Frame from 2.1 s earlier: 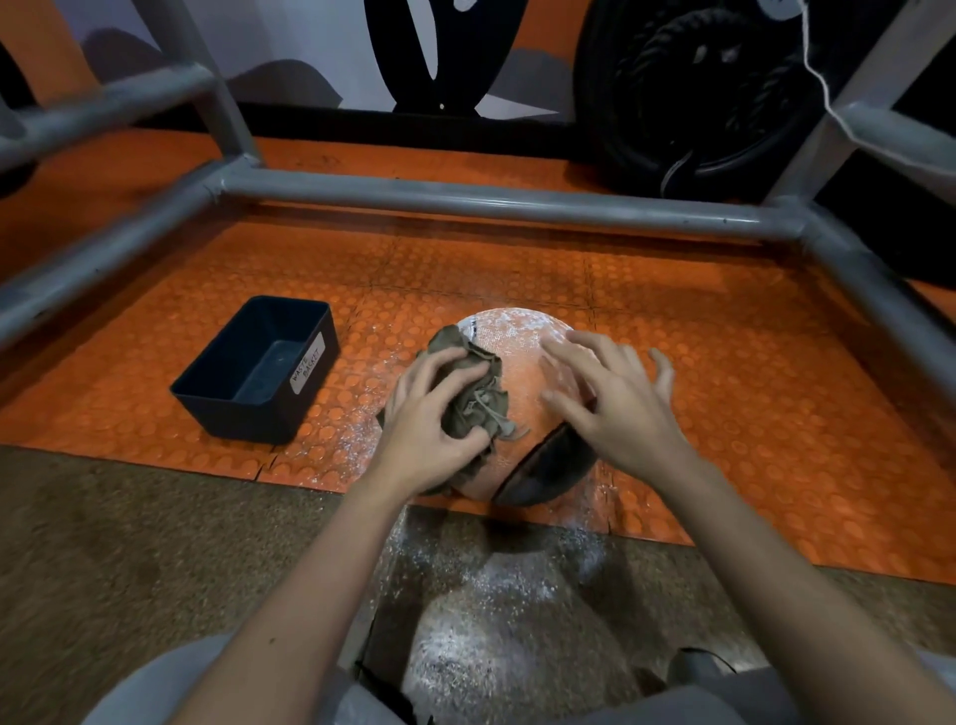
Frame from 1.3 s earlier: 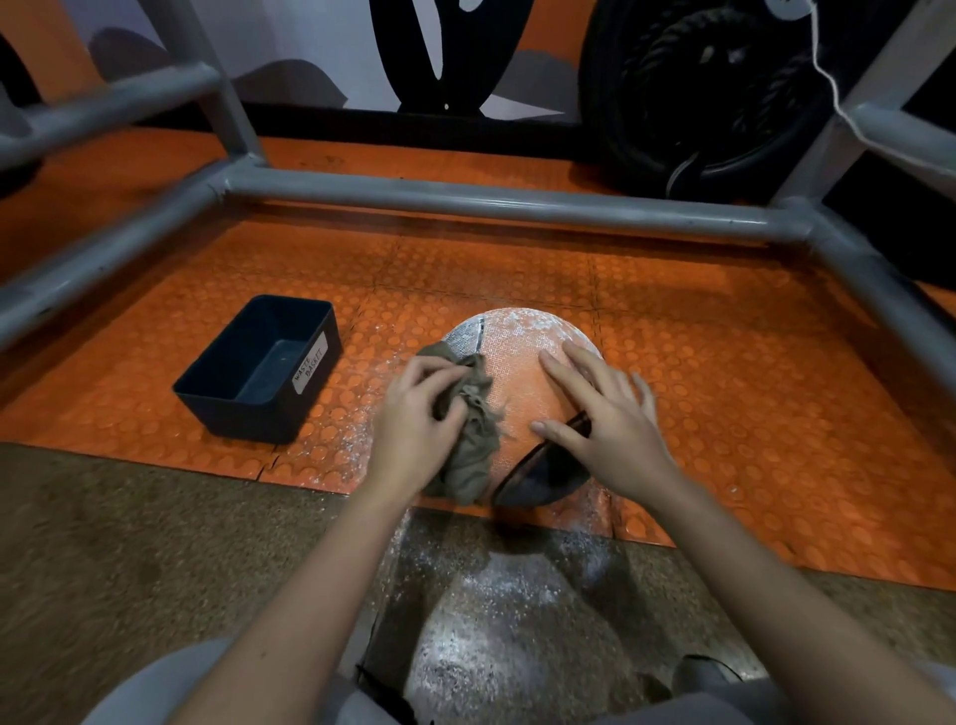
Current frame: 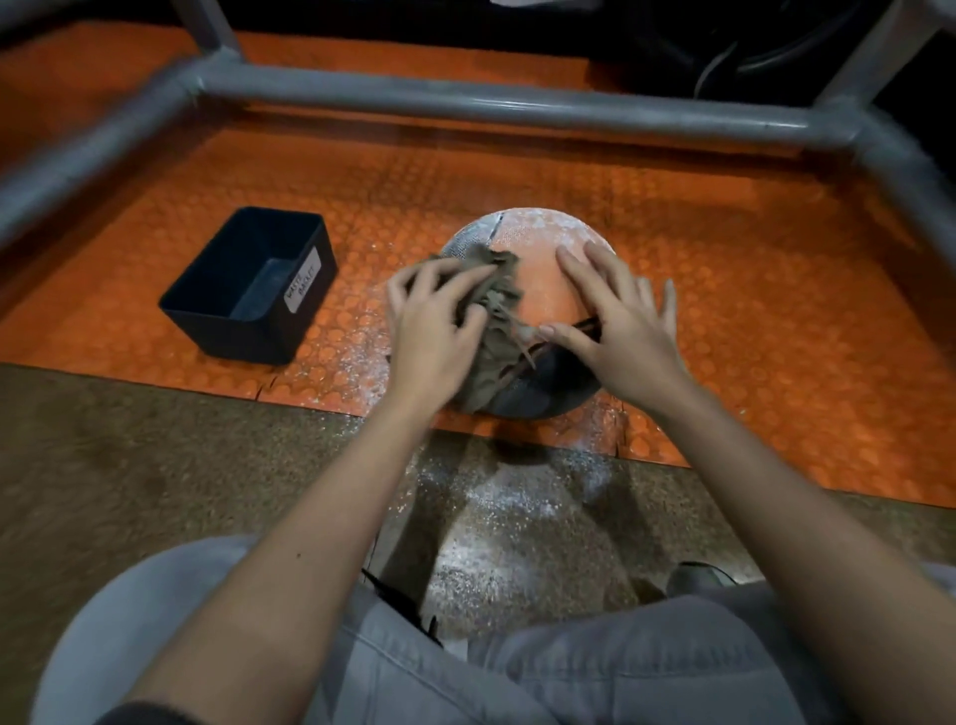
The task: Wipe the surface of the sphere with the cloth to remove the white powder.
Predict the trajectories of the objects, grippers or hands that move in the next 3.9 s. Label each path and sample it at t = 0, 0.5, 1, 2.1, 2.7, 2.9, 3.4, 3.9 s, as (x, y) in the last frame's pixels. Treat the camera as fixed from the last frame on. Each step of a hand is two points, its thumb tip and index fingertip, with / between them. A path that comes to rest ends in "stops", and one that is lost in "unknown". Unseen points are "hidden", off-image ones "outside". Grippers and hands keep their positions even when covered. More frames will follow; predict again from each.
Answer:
olive green cloth: (488, 329) (450, 336) (448, 344) (494, 313) (447, 331) (498, 317) (497, 327) (455, 343)
left hand: (471, 293)/(485, 259) (427, 289)/(430, 262) (418, 297)/(420, 272) (490, 297)/(506, 263) (424, 288)/(426, 264) (492, 304)/(509, 276) (488, 301)/(502, 271) (435, 294)/(433, 267)

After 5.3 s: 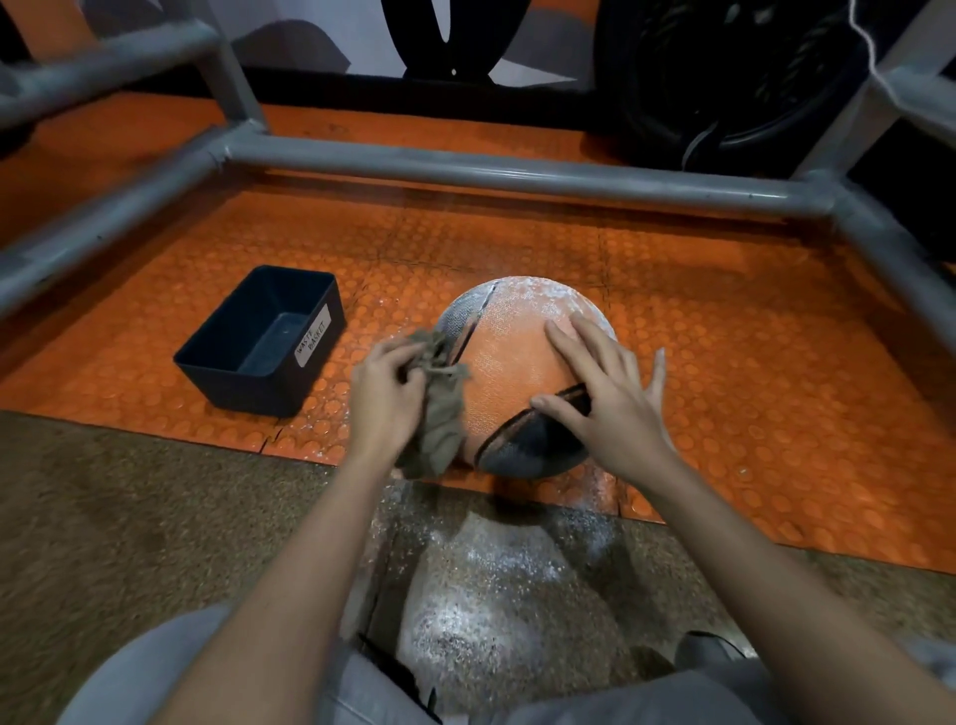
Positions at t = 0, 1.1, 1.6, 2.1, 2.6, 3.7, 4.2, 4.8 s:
olive green cloth: (435, 405) (456, 368) (470, 368) (494, 369) (504, 373) (511, 380) (513, 380) (497, 387)
left hand: (416, 362)/(422, 335) (424, 337)/(436, 298) (452, 345)/(465, 310) (489, 363)/(506, 335) (513, 375)/(532, 348) (527, 389)/(545, 362) (523, 391)/(546, 364) (489, 374)/(511, 339)

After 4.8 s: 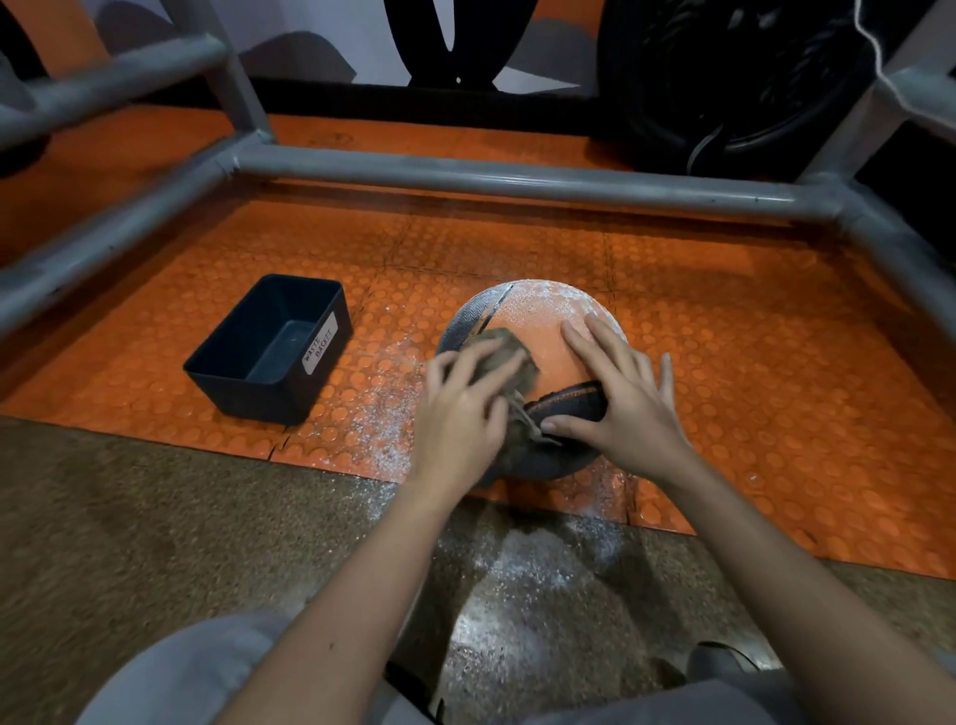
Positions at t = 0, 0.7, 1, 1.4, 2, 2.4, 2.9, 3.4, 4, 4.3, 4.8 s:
olive green cloth: (503, 395) (482, 413) (485, 410) (514, 401) (522, 395) (477, 412) (480, 407) (476, 405) (509, 384) (466, 415) (456, 424)
left hand: (495, 381)/(518, 346) (463, 379)/(466, 329) (466, 375)/(476, 335) (519, 419)/(538, 374) (519, 400)/(545, 361) (461, 375)/(473, 332) (463, 367)/(474, 324) (461, 364)/(471, 324) (513, 379)/(533, 342) (437, 360)/(437, 331) (429, 369)/(422, 346)
right hand: (537, 417)/(565, 317) (535, 418)/(565, 318) (537, 415)/(565, 314) (545, 405)/(575, 310) (548, 402)/(579, 310) (529, 419)/(556, 322) (521, 432)/(545, 331) (518, 444)/(532, 345) (539, 432)/(551, 335) (522, 435)/(537, 334) (534, 428)/(543, 328)

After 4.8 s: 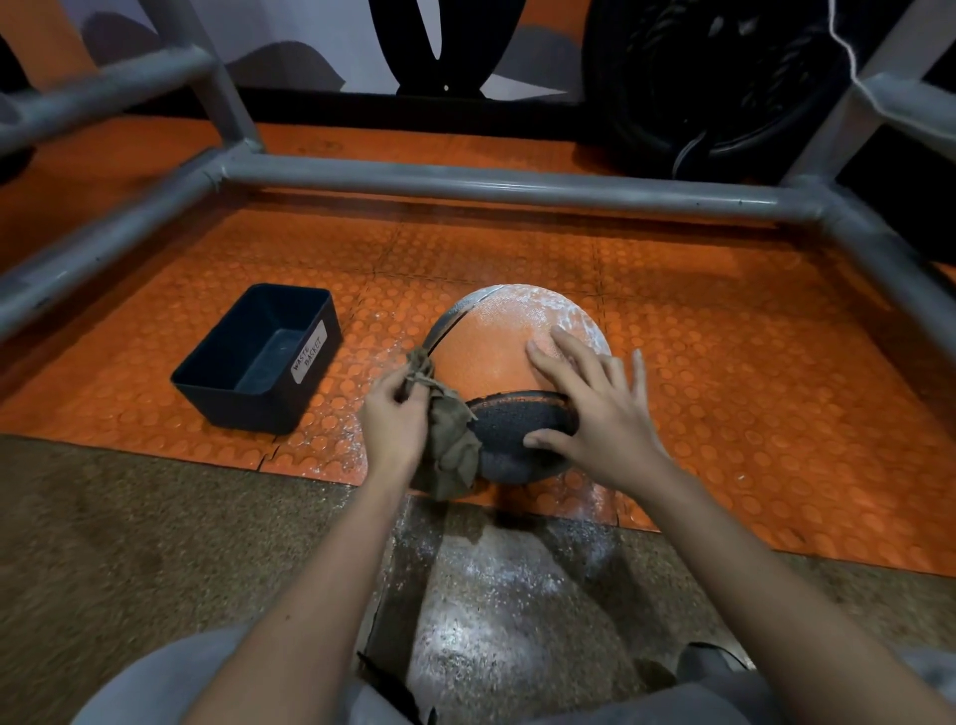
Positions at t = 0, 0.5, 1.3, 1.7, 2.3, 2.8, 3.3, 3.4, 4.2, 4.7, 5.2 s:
olive green cloth: (445, 431) (452, 426) (479, 420) (500, 415) (456, 418) (453, 422) (459, 425) (475, 411) (474, 417) (451, 430) (445, 428)
orange and black basketball: (515, 384) (517, 385) (545, 385) (545, 386) (528, 390) (523, 391) (525, 388) (526, 389) (529, 386) (523, 387) (518, 389)
left hand: (417, 376)/(410, 354) (425, 372)/(423, 346) (468, 386)/(471, 348) (489, 377)/(500, 346) (426, 370)/(434, 335) (425, 378)/(435, 342) (432, 377)/(439, 345) (465, 373)/(480, 338) (450, 371)/(466, 339) (426, 375)/(434, 350) (421, 372)/(427, 348)
right hand: (521, 433)/(528, 334) (553, 436)/(544, 341) (578, 359)/(591, 313) (555, 379)/(586, 315) (519, 398)/(543, 326) (523, 398)/(545, 325) (525, 395)/(548, 324) (524, 397)/(547, 325) (531, 389)/(552, 317) (522, 397)/(544, 322) (515, 403)/(537, 327)

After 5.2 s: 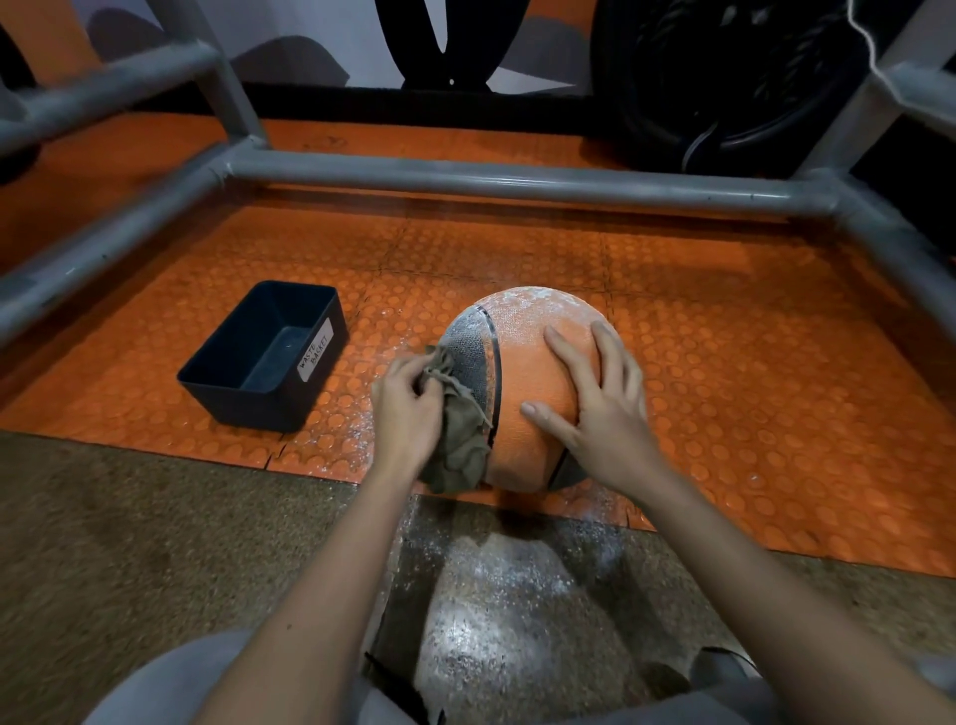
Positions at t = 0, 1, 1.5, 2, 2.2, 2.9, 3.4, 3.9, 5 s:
olive green cloth: (454, 428) (458, 434) (459, 433) (454, 417) (488, 393) (494, 383) (512, 404) (505, 403) (503, 424)
left hand: (429, 371)/(435, 347) (433, 380)/(440, 353) (429, 381)/(432, 355) (431, 365)/(437, 334) (496, 372)/(520, 333) (490, 364)/(494, 333) (514, 387)/(526, 357) (510, 393)/(519, 371) (497, 407)/(512, 384)
right hand: (526, 403)/(548, 325) (533, 401)/(554, 325) (527, 405)/(552, 327) (512, 414)/(544, 331) (517, 414)/(548, 334) (563, 357)/(574, 315) (564, 355)/(571, 315) (557, 358)/(570, 315) (555, 366)/(572, 319)

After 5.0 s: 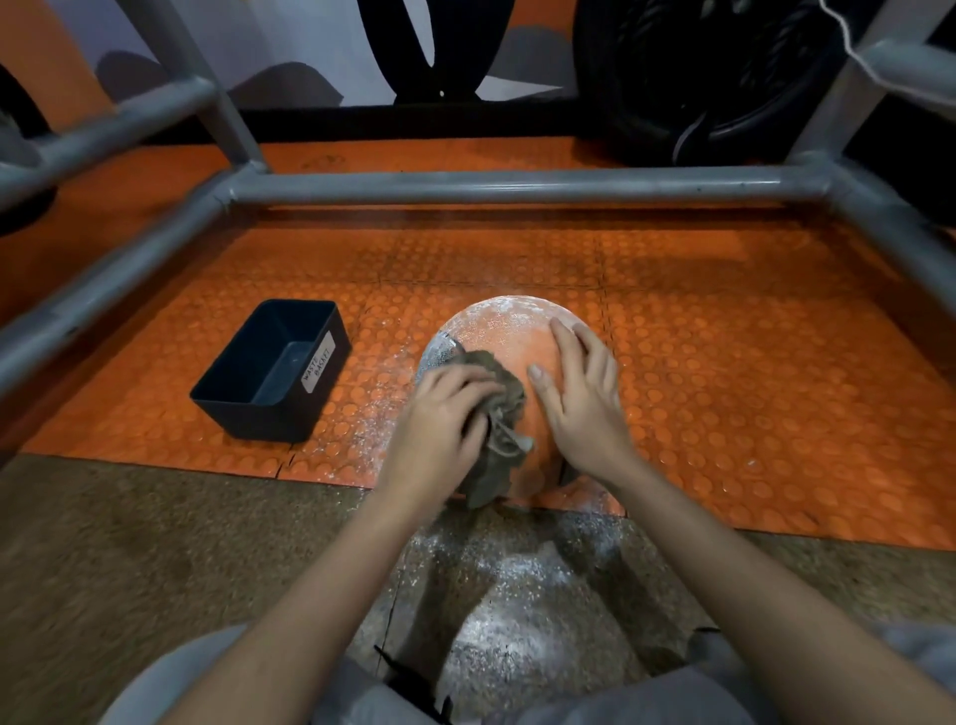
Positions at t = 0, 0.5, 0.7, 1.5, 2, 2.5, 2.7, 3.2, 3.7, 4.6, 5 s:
olive green cloth: (490, 422) (519, 422) (522, 407) (558, 354) (581, 391) (557, 413) (555, 408) (599, 422) (606, 423) (601, 421) (539, 415)
orange and black basketball: (512, 398) (517, 395) (514, 393) (513, 385) (508, 393) (485, 413) stops
left hand: (483, 406)/(497, 383) (497, 367)/(479, 342) (487, 355)/(479, 338) (520, 386)/(501, 332) (506, 356)/(501, 328) (472, 359)/(479, 339) (467, 361)/(478, 336) (489, 378)/(489, 332) (538, 448)/(495, 337) stops
right hand: (536, 364)/(553, 318) (564, 342)/(556, 315) (509, 407)/(528, 355) (546, 369)/(547, 337) (579, 385)/(578, 350) (552, 406)/(548, 371) (556, 402)/(546, 372) (590, 369)/(577, 343) (590, 369)/(585, 346) (591, 360)/(577, 340) (523, 392)/(516, 361)

